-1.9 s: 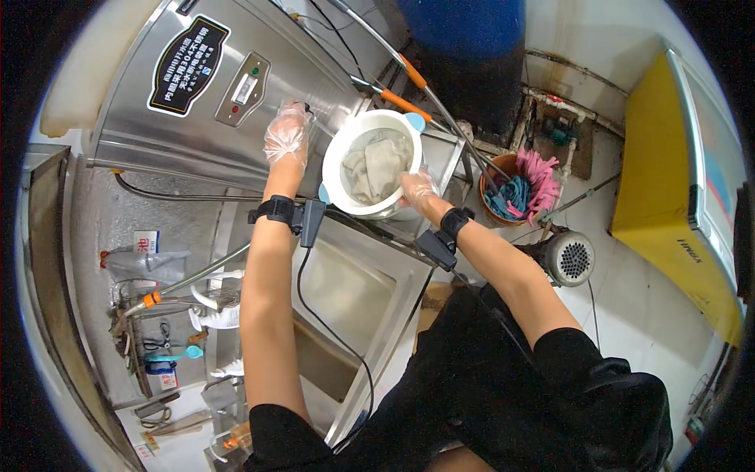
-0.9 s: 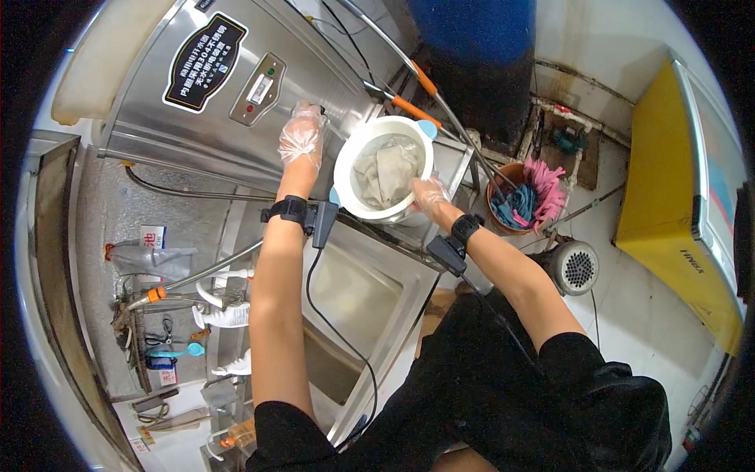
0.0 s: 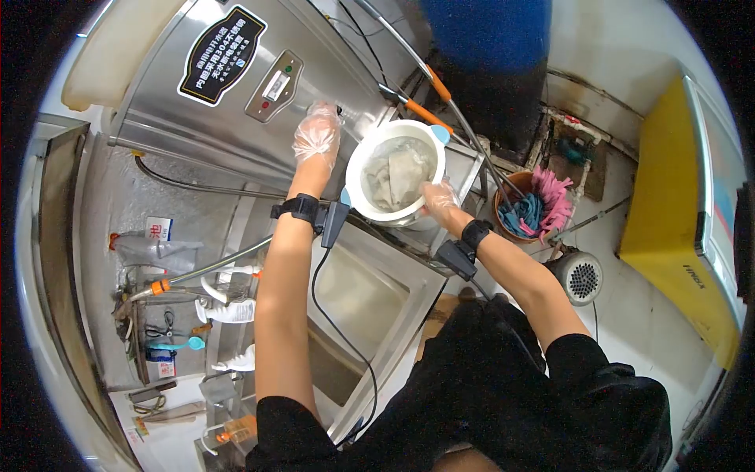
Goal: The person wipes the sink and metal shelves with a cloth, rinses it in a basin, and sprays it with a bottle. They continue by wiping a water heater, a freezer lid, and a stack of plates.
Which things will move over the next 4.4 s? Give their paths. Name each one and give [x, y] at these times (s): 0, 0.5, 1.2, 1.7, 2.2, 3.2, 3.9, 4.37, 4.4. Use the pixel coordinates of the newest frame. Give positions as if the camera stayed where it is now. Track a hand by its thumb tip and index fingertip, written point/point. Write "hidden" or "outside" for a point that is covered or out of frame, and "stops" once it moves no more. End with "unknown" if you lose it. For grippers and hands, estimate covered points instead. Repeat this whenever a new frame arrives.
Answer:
white round basin with blue handles: [395, 171] [397, 175] [412, 269] [415, 288] stops
beige cleaning cloth: [398, 176] [398, 182] [410, 278] [416, 294] [413, 291] [414, 289] [413, 288] [405, 280] [405, 279]
black water heater tap handle: [336, 111] [308, 93] [309, 101] stops
left hand: [329, 118]/[332, 114] [306, 98]/[297, 87] [374, 298]/[369, 290] [384, 319]/[368, 309] [428, 310]/[429, 303] [423, 312]/[406, 283] [421, 310]/[403, 273] [383, 292]/[384, 284] [382, 291]/[384, 285]
right hand: [419, 189]/[419, 192] [429, 204]/[429, 201] [452, 272]/[453, 275] [453, 287]/[460, 272] [473, 276]/[481, 245] [425, 315]/[412, 279] [431, 287]/[430, 279] [419, 269]/[414, 257] [419, 268]/[417, 258]

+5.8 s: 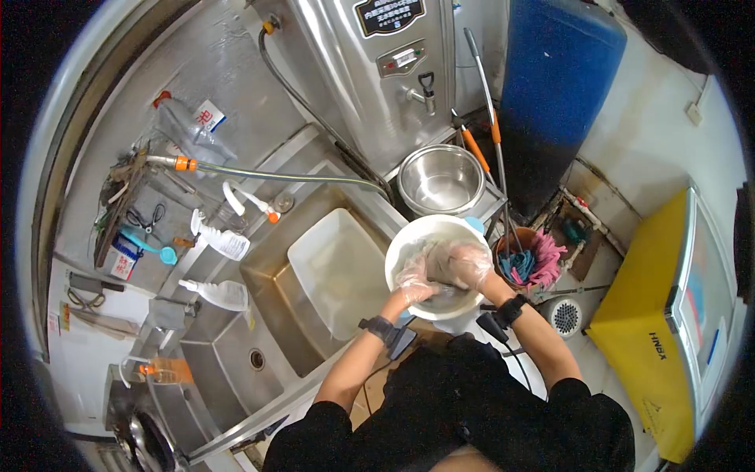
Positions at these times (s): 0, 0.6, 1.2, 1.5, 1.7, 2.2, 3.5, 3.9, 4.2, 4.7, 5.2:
left hand: [438, 282]/[427, 254] [404, 264]/[404, 254] [435, 270]/[438, 258] [429, 254]/[429, 253] [424, 246]/[427, 238] [418, 258]/[415, 246] [446, 250]/[434, 248] [432, 244]/[442, 244] [431, 244]/[432, 242] [448, 249]/[440, 232] [435, 246]/[436, 246]
right hand: [447, 265]/[451, 263] [482, 242]/[464, 222] [455, 281]/[444, 260] [451, 283]/[449, 249] [445, 278]/[454, 238] [458, 253]/[460, 230] [447, 248]/[446, 249] [446, 245]/[454, 245] [438, 242]/[445, 239] [443, 248]/[439, 245] [445, 247]/[446, 246]

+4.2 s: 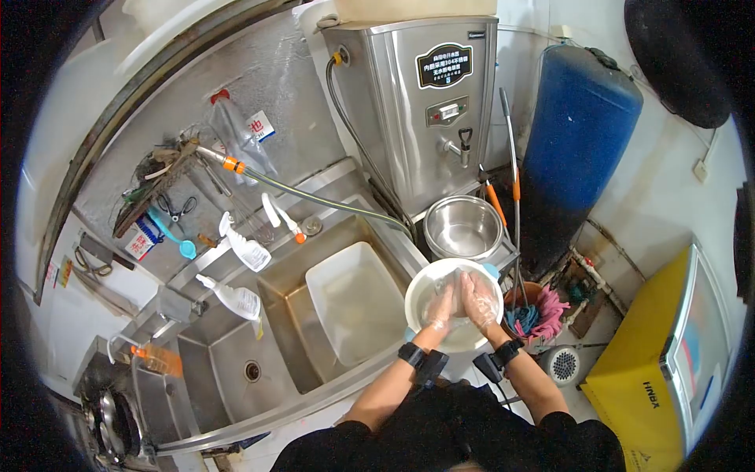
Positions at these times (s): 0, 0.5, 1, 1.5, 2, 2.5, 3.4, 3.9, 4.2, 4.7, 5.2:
beige cleaning cloth: [455, 295] [458, 296] [458, 305] [461, 307] [457, 303] [455, 307] [412, 283] [327, 304] [317, 313] [313, 313] [321, 306]
left hand: [450, 283]/[451, 282] [468, 287]/[462, 271] [456, 284]/[455, 285] [465, 289]/[455, 280] [460, 285]/[452, 282] [454, 285]/[447, 289] [397, 282]/[401, 283] [307, 304]/[308, 301] [303, 307]/[304, 303] [294, 318]/[293, 316] [328, 318]/[300, 305]
right hand: [460, 279]/[465, 279] [461, 288]/[457, 286] [464, 286]/[463, 287] [464, 290]/[465, 284] [467, 282]/[470, 281] [464, 287]/[468, 289] [422, 279]/[425, 270] [336, 299]/[351, 290] [316, 305]/[318, 309] [301, 278]/[304, 276] [300, 269]/[298, 276]

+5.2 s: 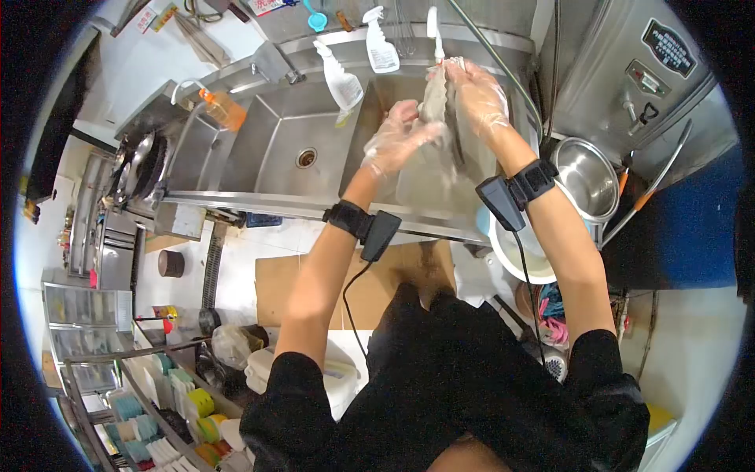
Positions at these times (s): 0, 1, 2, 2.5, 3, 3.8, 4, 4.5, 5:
beige cleaning cloth: [439, 116] [420, 142] [397, 152] [396, 141] [380, 170] [379, 212] [392, 223] [353, 216] [456, 228]
left hand: [438, 130]/[414, 105] [358, 137]/[358, 133] [390, 104]/[391, 107] [370, 149]/[386, 147] [366, 158]/[367, 148] [369, 189]/[348, 180] [381, 206]/[388, 199] [355, 216]/[350, 216] [454, 211]/[448, 200]
right hand: [448, 66]/[437, 74] [459, 66]/[464, 70] [398, 116]/[406, 114] [396, 102]/[394, 96] [402, 146]/[414, 130] [390, 193]/[405, 184] [389, 208]/[398, 199] [564, 212]/[563, 204] [581, 242]/[587, 240]

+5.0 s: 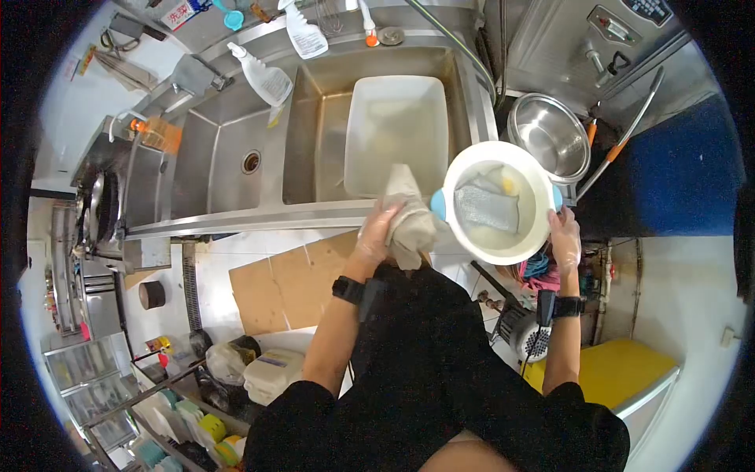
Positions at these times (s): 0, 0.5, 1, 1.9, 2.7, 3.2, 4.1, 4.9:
white round basin with blue handles: [498, 203] [509, 199] [392, 241] [280, 440] outside outside outside outside
beige cleaning cloth: [408, 219] [441, 222] [330, 320] outside outside outside outside outside
left hand: [402, 202]/[395, 188] [449, 206]/[451, 203] [326, 311]/[330, 293] outside outside outside outside outside
right hand: [553, 212]/[559, 207] [549, 199]/[551, 187] [437, 209]/[448, 187] [245, 431]/[234, 417] outside outside outside outside

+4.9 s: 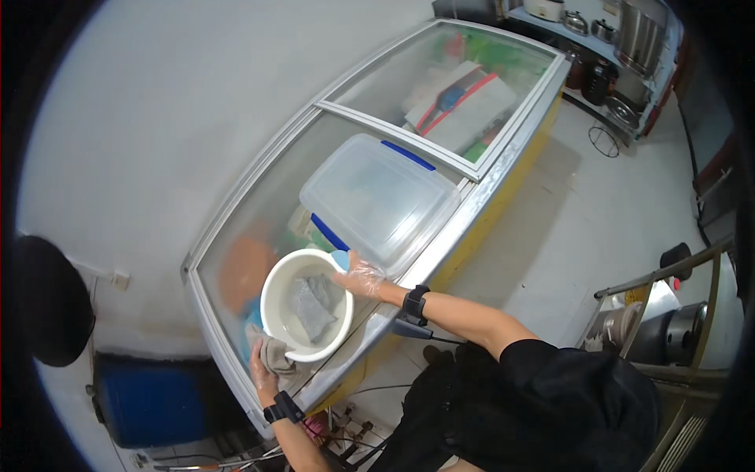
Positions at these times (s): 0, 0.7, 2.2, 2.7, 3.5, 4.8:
white round basin with blue handles: [307, 304] [324, 303] [324, 303] [324, 303] [324, 303] hidden
beige cleaning cloth: [275, 354] [419, 230] [521, 253] [578, 417] [664, 437] [681, 418]
left hand: [259, 345]/[262, 337] [423, 243]/[411, 214] [530, 242]/[521, 226] [570, 403]/[573, 389] [588, 433]/[591, 426] [666, 413]/[666, 414]
right hand: [332, 275]/[349, 261] [453, 220]/[437, 219] [540, 279]/[548, 260] [573, 421]/[589, 415] [668, 435]/[673, 430] [677, 423]/[683, 415]

